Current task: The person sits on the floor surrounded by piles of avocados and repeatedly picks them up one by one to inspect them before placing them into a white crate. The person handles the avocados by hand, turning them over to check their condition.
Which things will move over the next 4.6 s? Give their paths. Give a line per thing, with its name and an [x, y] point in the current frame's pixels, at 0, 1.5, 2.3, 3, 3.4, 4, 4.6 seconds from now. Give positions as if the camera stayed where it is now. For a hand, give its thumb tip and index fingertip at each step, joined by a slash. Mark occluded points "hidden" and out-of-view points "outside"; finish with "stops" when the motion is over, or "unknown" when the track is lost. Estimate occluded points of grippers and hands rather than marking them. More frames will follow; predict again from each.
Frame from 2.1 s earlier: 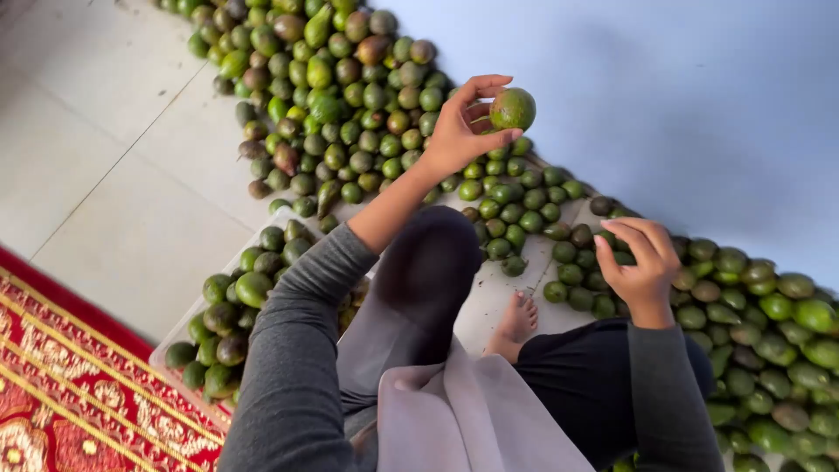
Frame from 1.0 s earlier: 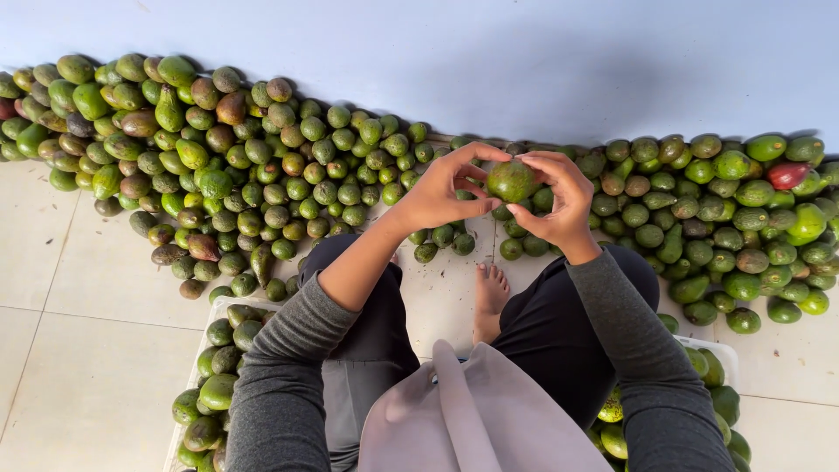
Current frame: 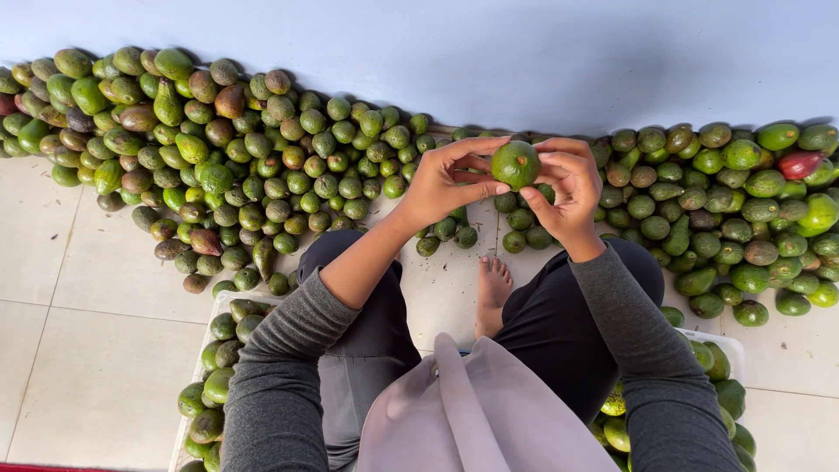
right hand: [525, 188]/[544, 155] [512, 183]/[532, 155] [519, 188]/[550, 150] [520, 193]/[545, 145] [508, 186]/[542, 155] [533, 182]/[556, 151] [533, 186]/[553, 147]

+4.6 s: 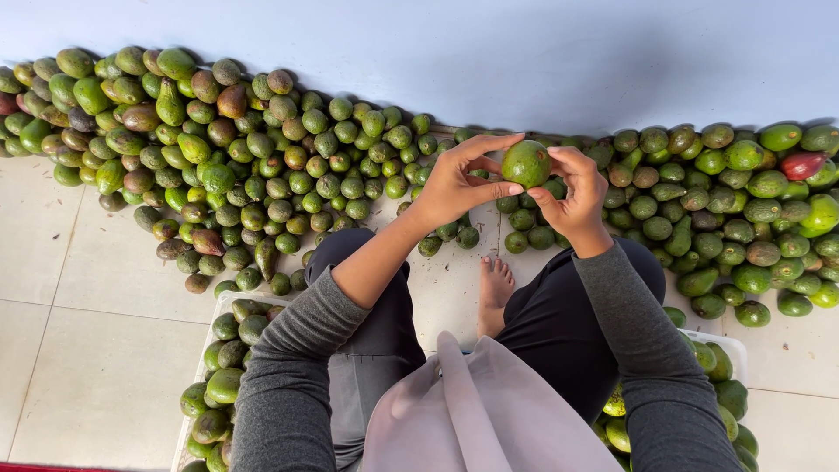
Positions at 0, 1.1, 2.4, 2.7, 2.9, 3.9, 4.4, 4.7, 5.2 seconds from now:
round green avocado: [526, 164] [529, 166] [500, 153] [447, 145] [350, 203] [330, 326] stops
left hand: [519, 186]/[519, 132] [520, 189]/[521, 136] [508, 184]/[499, 128] [469, 171]/[429, 123] [375, 219]/[329, 184] [332, 338]/[315, 323] [313, 293]/[307, 286] [322, 260]/[314, 252] [335, 264]/[318, 248]
right hand: [537, 187]/[557, 149] [522, 195]/[571, 140] [542, 170]/[562, 144] [550, 166]/[569, 145] [552, 169]/[565, 153] [539, 172]/[543, 176] [536, 176]/[536, 174] [497, 194]/[504, 180] [470, 190]/[472, 176]

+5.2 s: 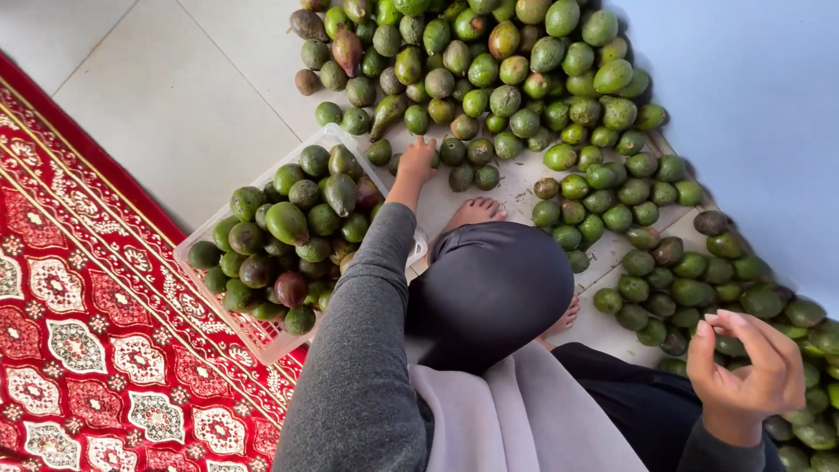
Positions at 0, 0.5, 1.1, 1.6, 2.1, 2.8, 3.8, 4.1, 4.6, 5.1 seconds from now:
green-brown oval avocado: [430, 156] [444, 118] [815, 246] [796, 374] [775, 367] [781, 370] [785, 359] [798, 358] [812, 364] [819, 384]
left hand: [436, 173]/[434, 145] [456, 135]/[448, 104] [762, 282]/[838, 201] [758, 379]/outside [736, 378]/[827, 350] [738, 393]/outside [764, 397]/outside [786, 370]/[821, 320] [784, 382]/outside [777, 394]/outside
right hand: [709, 323]/[731, 316] [717, 330]/[732, 325] [729, 350]/[746, 347] [751, 378]/outside [725, 370]/[836, 364] [742, 374]/[813, 337] [741, 365]/[814, 352] [748, 370]/outside [765, 375]/outside [770, 389]/outside

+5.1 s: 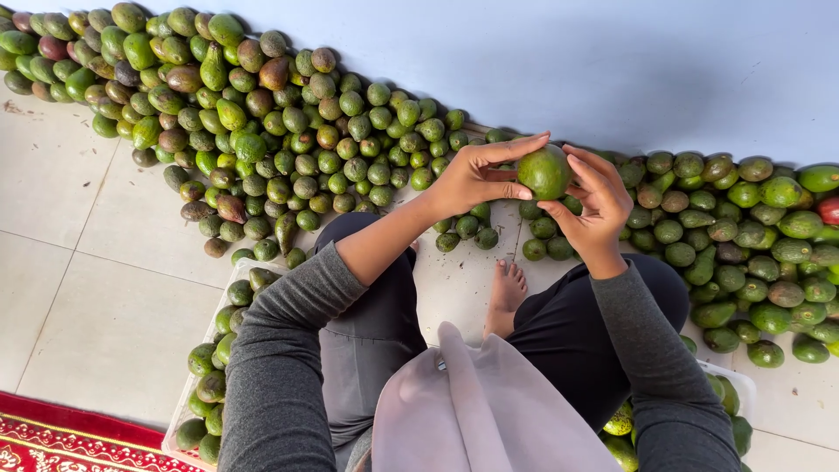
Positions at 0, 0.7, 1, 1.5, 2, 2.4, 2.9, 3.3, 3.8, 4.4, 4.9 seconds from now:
green-brown oval avocado: [544, 172] [550, 166] [550, 162] [542, 171] [544, 172] [537, 174] [541, 169] [544, 171] [537, 156] [553, 170] [537, 169]
left hand: [537, 195]/[546, 133] [527, 169]/[540, 143] [537, 185]/[545, 125] [538, 192]/[540, 138] [537, 199]/[535, 149] [531, 184]/[530, 144] [535, 194]/[535, 139] [531, 184]/[533, 149] [535, 178]/[535, 126] [540, 200]/[558, 138] [533, 173]/[533, 139]
right hand: [543, 198]/[572, 156] [540, 195]/[581, 152] [569, 185]/[581, 148] [542, 194]/[574, 152] [527, 202]/[573, 160] [523, 198]/[557, 150] [560, 187]/[574, 156] [532, 199]/[568, 156] [542, 198]/[571, 164] [548, 199]/[580, 152] [533, 199]/[566, 152]

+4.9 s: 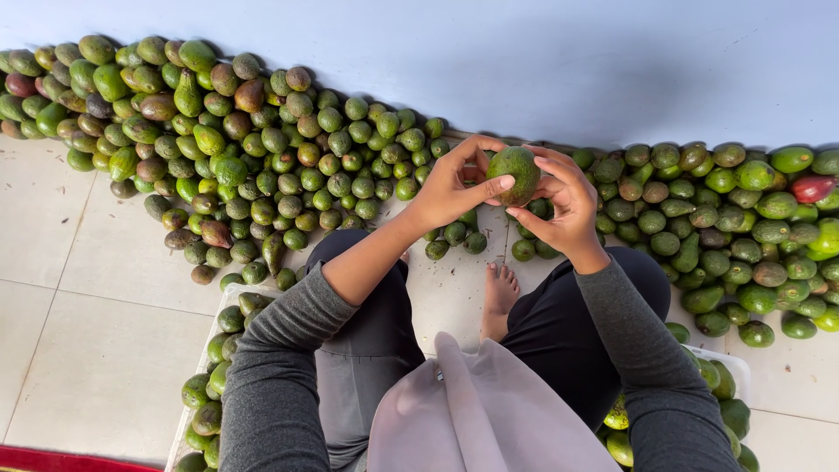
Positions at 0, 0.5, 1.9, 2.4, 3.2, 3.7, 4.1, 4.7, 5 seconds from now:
green-brown oval avocado: [513, 176] [520, 174] [291, 191] [242, 358] [264, 358] stops
left hand: [508, 180]/[506, 147] [515, 196]/[531, 150] [315, 205]/[275, 177] [266, 346]/[245, 345] [288, 358]/[274, 367] [272, 345]/[262, 353] [252, 251]/[248, 258] [287, 260]/[266, 251] [290, 265]/[266, 257]
right hand: [512, 206]/[539, 158] [527, 200]/[547, 152] [520, 201]/[539, 152] [498, 211]/[505, 175] [500, 219]/[503, 187] [511, 217]/[518, 183] [514, 216]/[518, 179] [489, 207]/[480, 170] [488, 218]/[474, 182]

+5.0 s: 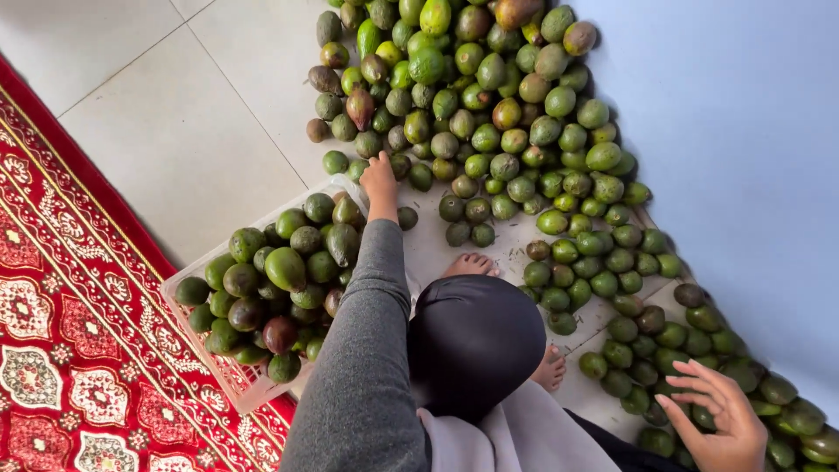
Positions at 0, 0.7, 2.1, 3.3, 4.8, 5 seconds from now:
long-necked green-brown avocado: [397, 165] [534, 116] [777, 462] [807, 448] outside outside
left hand: [395, 180]/[383, 154] [536, 143]/[512, 123] outside/[779, 415] [788, 471]/[784, 425] outside outside
right hand: [664, 400]/[690, 357] [683, 440]/[724, 405] outside outside outside outside/[816, 465]

